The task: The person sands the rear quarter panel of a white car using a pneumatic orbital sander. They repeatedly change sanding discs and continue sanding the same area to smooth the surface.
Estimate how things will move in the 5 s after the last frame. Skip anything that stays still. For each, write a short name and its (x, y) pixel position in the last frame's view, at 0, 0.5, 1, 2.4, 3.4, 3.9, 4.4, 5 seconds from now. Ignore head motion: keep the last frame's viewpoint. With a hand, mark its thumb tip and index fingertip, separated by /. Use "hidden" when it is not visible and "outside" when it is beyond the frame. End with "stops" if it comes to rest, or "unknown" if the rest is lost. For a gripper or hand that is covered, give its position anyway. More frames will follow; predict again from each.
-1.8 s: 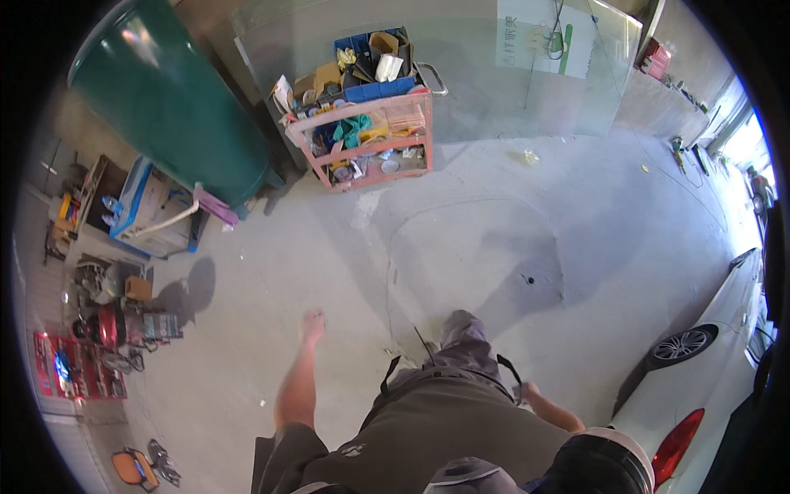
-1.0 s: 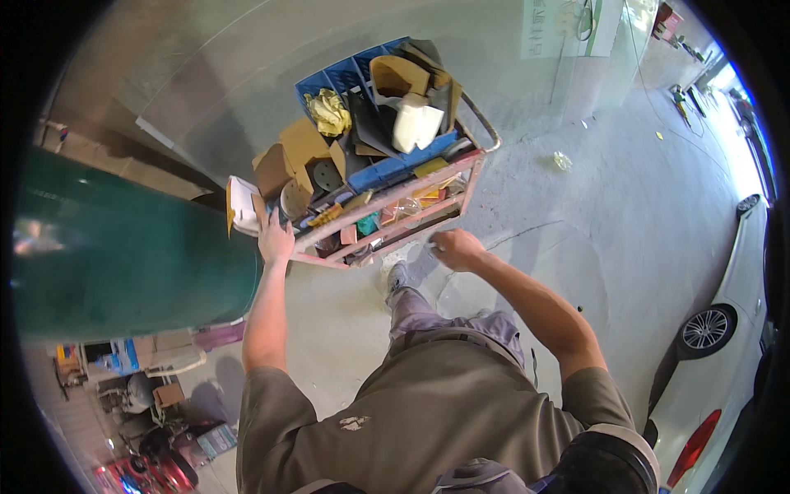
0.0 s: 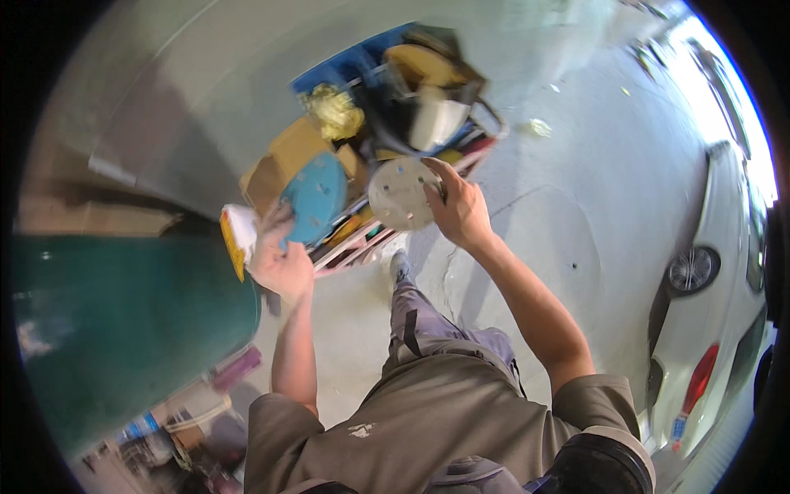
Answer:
blue sanding disc: (314, 199) (620, 397) (622, 445) (652, 471) (704, 415) (722, 372) (732, 342) (728, 307)
white sanding disc: (404, 194) (643, 396) (643, 448) (664, 470) (711, 414) (727, 372) (738, 344) (734, 315)
left hand: (298, 228)/(299, 224) (609, 387)/(615, 396) (643, 429)/(646, 427) (656, 468)/(655, 464) (706, 411)/(705, 408) (723, 368)/(722, 366) (733, 338)/(732, 338) (729, 306)/(727, 307)
right hand: (430, 188)/(427, 177) (626, 403)/(615, 400) (621, 453)/(615, 448) (654, 472)/(650, 471) (705, 415)/(703, 415) (725, 372)/(722, 372) (734, 340)/(731, 341) (724, 324)/(723, 324)

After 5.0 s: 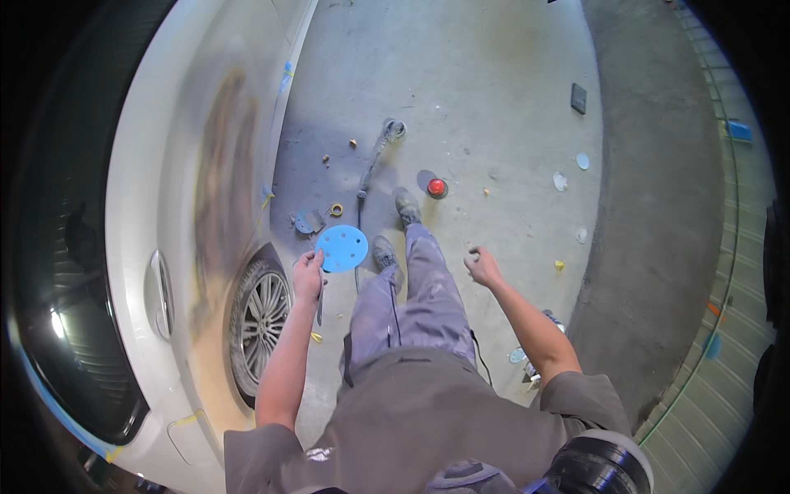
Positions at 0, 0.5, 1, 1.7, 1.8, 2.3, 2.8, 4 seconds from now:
blue sanding disc: (342, 248) (335, 209) (323, 166) (318, 191) (318, 191) (318, 191) (318, 191) hidden
white sanding disc: (320, 300) (336, 228) (319, 188) (320, 207) stops
pneumatic orbital sander: (394, 130) (394, 130) (394, 130) (385, 133) (387, 130) (339, 132) (338, 146) (335, 141)
worn green sanding disc: hidden hidden hidden hidden hidden (356, 120) (346, 140) (320, 149)
left hand: (321, 253)/(322, 257) (323, 211)/(325, 215) (311, 173)/(314, 176) (313, 198)/(305, 200) (316, 195)/(305, 194) (342, 144)/(330, 136) (345, 140)/(324, 132) (313, 152)/(316, 157)
right hand: (464, 258)/(470, 251) (439, 218)/(450, 193) (459, 213)/(475, 197) (402, 129)/(421, 123) (395, 124)/(413, 114) (377, 124)/(360, 109) (366, 139)/(347, 129) (346, 143)/(328, 134)

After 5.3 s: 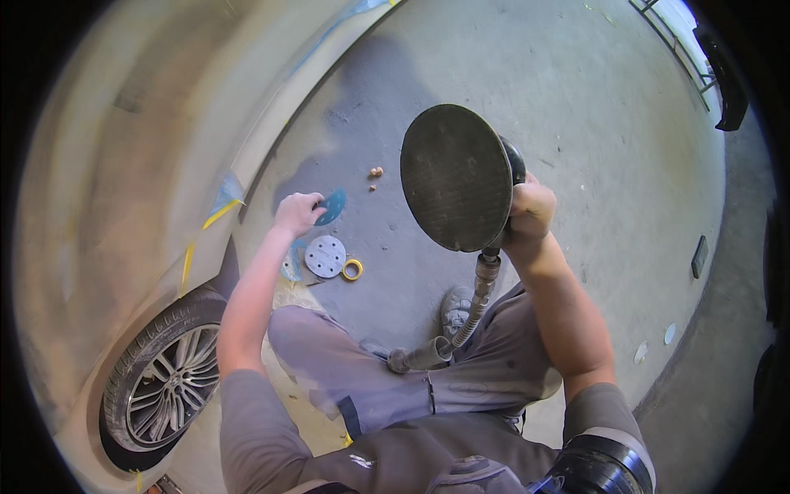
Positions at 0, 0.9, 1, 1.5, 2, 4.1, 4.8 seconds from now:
blue sanding disc: (328, 207) (402, 165) (401, 164) (398, 160) (380, 111) (40, 359) (71, 376)
pneumatic orbital sander: (481, 177) (437, 166) (437, 165) (431, 155) (413, 110) (58, 359) (88, 371)
left hand: (320, 213)/(320, 204) (341, 175)/(349, 144) (344, 172)/(352, 147) (389, 154)/(327, 96) (364, 136)/(311, 122) (73, 347)/(65, 297) unknown
right hand: (507, 201)/(464, 134) (474, 179)/(412, 118) (474, 179)/(410, 118) (463, 169)/(403, 113) (415, 125)/(413, 82) (78, 392)/(57, 412) (105, 378)/(89, 399)

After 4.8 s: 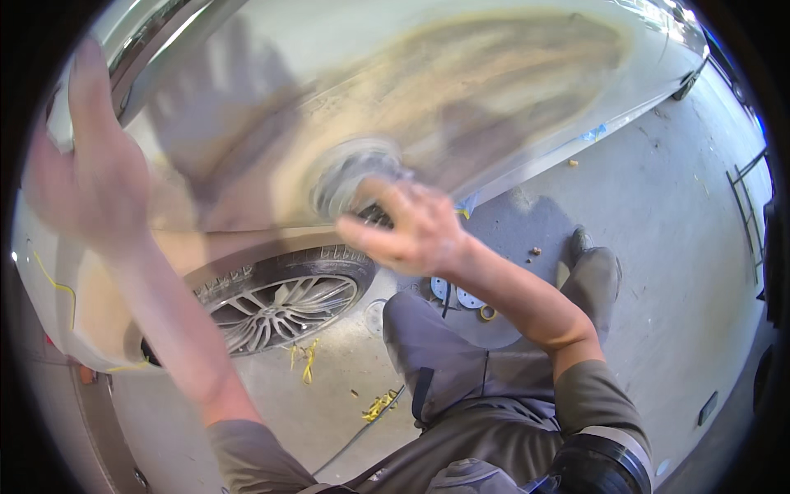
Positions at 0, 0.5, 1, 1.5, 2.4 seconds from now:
blue sanding disc: (355, 180) (417, 116) (513, 52) (565, 38) (578, 50)
pneumatic orbital sander: (375, 195) (438, 138) (528, 74) (576, 53) (585, 67)
left hand: (104, 72)/(88, 55) outside/(172, 8) outside/(145, 12) (126, 14)/(113, 51) (96, 45)/(89, 77)
right hand: (370, 217)/(343, 215) (424, 155)/(421, 125) (508, 90)/(523, 53) (557, 70)/(573, 40) (570, 79)/(585, 52)

